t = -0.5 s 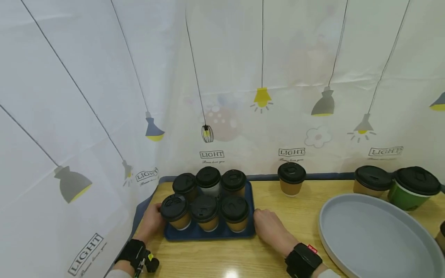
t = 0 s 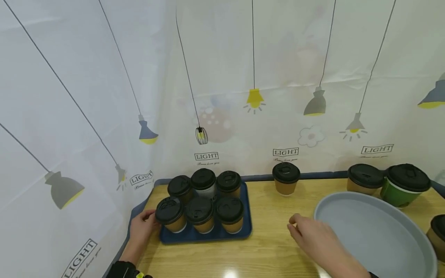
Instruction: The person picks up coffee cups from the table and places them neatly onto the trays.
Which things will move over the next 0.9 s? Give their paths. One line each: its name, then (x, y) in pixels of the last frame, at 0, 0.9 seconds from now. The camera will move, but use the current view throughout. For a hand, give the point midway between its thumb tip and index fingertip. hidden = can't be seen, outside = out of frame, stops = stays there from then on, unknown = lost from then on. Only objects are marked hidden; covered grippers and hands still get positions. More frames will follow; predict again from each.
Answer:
left hand: (160, 207) (230, 208)
right hand: (285, 223) (316, 249)

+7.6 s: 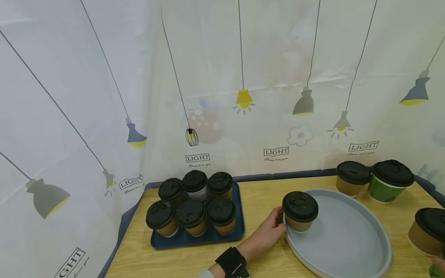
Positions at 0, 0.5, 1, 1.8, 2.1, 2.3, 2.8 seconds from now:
green cup with black lid: hidden hidden (403, 219) (343, 190) (332, 188) (328, 190) (321, 194)

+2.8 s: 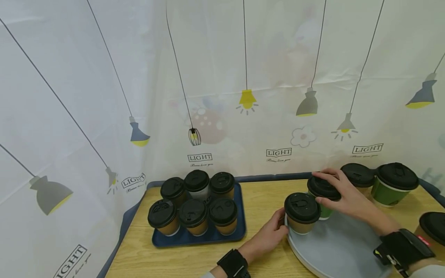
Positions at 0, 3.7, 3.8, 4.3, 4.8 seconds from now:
wide brown cup with black lid: (432, 231) hidden (384, 204) (358, 206) (356, 207)

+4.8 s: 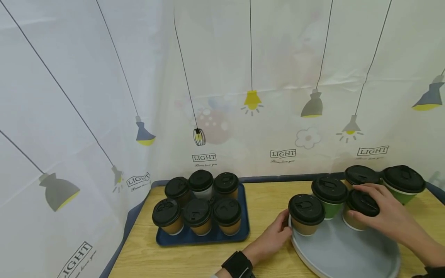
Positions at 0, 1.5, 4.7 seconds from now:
right hand: (344, 197) (397, 172) unknown

